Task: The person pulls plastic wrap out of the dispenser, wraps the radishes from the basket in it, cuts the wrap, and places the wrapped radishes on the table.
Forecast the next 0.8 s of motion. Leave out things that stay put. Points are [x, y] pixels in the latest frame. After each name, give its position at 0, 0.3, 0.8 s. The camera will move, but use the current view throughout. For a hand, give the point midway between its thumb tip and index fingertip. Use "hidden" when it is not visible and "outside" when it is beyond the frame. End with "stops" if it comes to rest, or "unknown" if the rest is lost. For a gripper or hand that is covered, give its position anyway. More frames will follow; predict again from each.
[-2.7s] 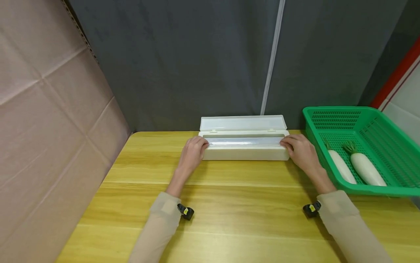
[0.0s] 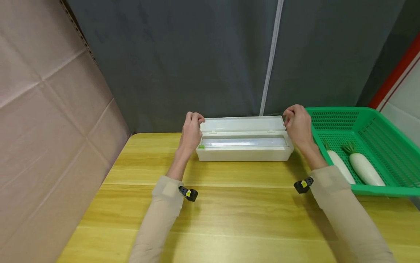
left hand: [202, 120] [201, 117] [199, 112]
right hand: [290, 111] [292, 107] [294, 100]

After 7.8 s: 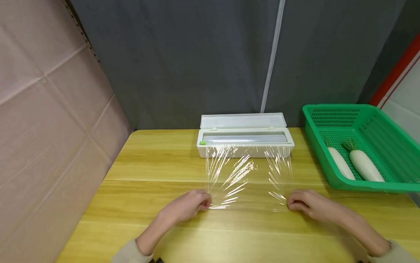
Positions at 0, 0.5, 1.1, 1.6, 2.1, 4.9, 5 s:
white radish with green stalks: [364, 164] [364, 164] [364, 164] [364, 164] [364, 164] hidden [364, 150]
left hand: [207, 212] [209, 210] [209, 206] [210, 204] stops
right hand: [291, 210] [286, 206] [288, 208] [287, 193] [301, 170] unknown

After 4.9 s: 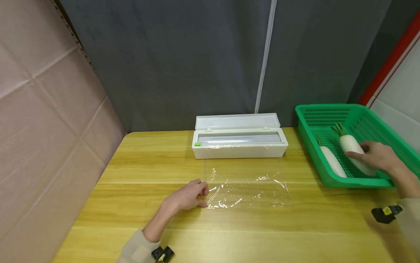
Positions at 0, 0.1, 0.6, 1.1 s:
white radish with green stalks: hidden [354, 148] [339, 132] [318, 130]

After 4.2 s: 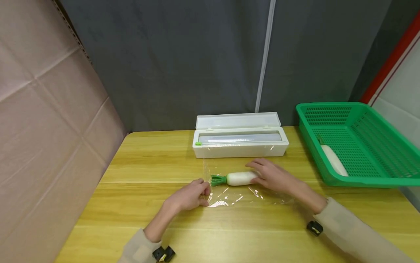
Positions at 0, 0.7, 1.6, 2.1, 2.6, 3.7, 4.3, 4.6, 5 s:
clear plastic wrap sheet: [245, 179] [245, 179] [245, 179] [245, 178] [245, 177] [245, 173] [245, 166] stops
white radish with green stalks: [240, 178] [244, 183] [247, 186] [247, 186] [247, 185] [245, 179] [241, 172] [240, 169] [240, 168]
left hand: [208, 203] [207, 207] [205, 209] [206, 207] [204, 200] [205, 195] [204, 183] [203, 178] [202, 170]
right hand: [248, 175] [262, 173] [288, 204] [290, 204] [290, 202] [293, 188] [289, 170] [285, 162] [282, 158]

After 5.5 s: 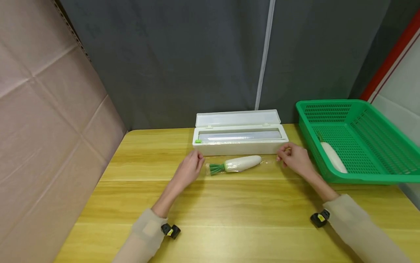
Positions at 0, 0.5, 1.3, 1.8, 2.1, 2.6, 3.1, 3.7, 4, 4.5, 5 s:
left hand: [202, 160] [202, 158] [206, 157] [205, 159] [205, 158] [205, 158] [200, 158] [192, 147] [194, 142] [201, 140] [203, 140]
right hand: [280, 152] [278, 153] [277, 155] [278, 157] [277, 157] [278, 157] [285, 150] [284, 139] [274, 139] [256, 137] [240, 137]

